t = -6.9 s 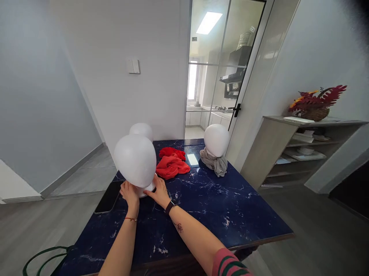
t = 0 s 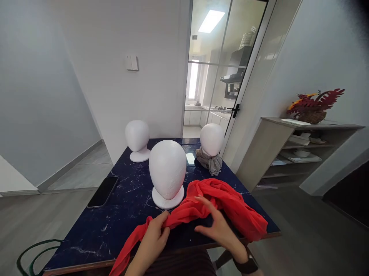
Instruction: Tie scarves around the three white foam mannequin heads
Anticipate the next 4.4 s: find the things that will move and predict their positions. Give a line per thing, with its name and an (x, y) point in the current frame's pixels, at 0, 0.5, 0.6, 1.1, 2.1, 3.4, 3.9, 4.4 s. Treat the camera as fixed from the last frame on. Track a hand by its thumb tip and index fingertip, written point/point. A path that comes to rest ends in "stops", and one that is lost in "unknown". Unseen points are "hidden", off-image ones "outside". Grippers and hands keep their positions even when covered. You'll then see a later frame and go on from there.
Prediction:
coral-red scarf: (208, 201) (196, 204) (201, 199) (222, 181) (203, 163) (189, 154) (201, 175) (197, 190)
left hand: (167, 228)/(172, 229) (161, 221)/(160, 224) (169, 219)/(169, 219) (196, 188)/(198, 184) (163, 178)/(171, 186) (137, 153)/(142, 145) (136, 164)/(139, 158) unknown
right hand: (199, 224)/(198, 200) (225, 188)/(216, 181) (228, 182)/(219, 175) (234, 152)/(229, 148) (229, 153)/(222, 150) (189, 138)/(187, 142) (206, 170)/(209, 172) (204, 181)/(201, 181)

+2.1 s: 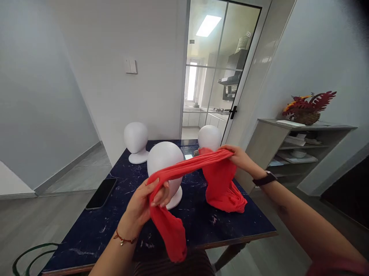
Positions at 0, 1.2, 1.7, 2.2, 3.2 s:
coral-red scarf: (199, 163) (187, 155) (198, 175) (194, 190) (176, 221)
left hand: (160, 178)/(167, 185) (135, 154)/(141, 147) (134, 166)/(138, 159) unknown
right hand: (225, 154)/(219, 151) (187, 139)/(185, 143) (203, 171)/(207, 172) (202, 181)/(198, 181) (166, 210)/(170, 210)

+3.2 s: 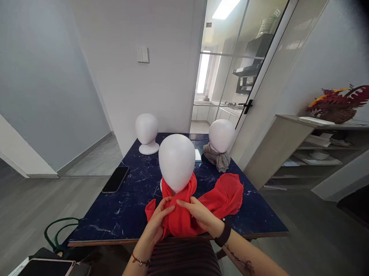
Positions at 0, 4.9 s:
coral-red scarf: (186, 211) (177, 199)
left hand: (174, 205)/(173, 198) (164, 197)/(163, 196)

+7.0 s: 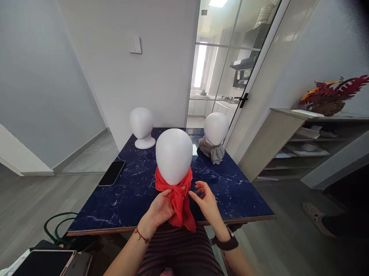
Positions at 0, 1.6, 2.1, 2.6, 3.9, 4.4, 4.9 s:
left hand: (174, 189)/(184, 188) (176, 192)/(174, 194) (175, 196)/(172, 195) (175, 193)/(173, 191) (175, 195)/(172, 200) (175, 196)/(173, 200) (178, 200)/(176, 196)
right hand: (187, 196)/(189, 187) (180, 203)/(178, 203) (181, 188)/(177, 188) (181, 187)/(180, 184) (185, 182)/(186, 185) (188, 187)/(195, 178) (189, 180)/(189, 182)

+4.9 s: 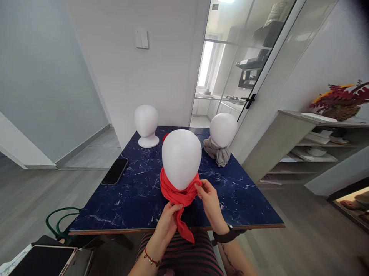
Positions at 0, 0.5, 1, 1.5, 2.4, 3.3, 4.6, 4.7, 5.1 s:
white foam mannequin head: (182, 160) (182, 160) (182, 160) (182, 160) (182, 160) (183, 163) (251, 155) (248, 154) (245, 157)
coral-red scarf: (181, 199) (181, 197) (181, 198) (184, 196) (181, 198) (183, 204) (234, 188) stops
left hand: (184, 204)/(181, 199) (183, 203)/(184, 201) (182, 199)/(182, 201) (185, 194)/(182, 204) (182, 194)/(180, 195) (165, 187)/(162, 179) (230, 183)/(227, 162) (231, 182)/(227, 163) (231, 185)/(226, 167)
right hand: (196, 184)/(196, 186) (202, 171)/(204, 173) (201, 177)/(205, 174) (178, 230)/(172, 231) (185, 194)/(186, 198) (196, 190)/(195, 179) (238, 185)/(242, 178) unknown

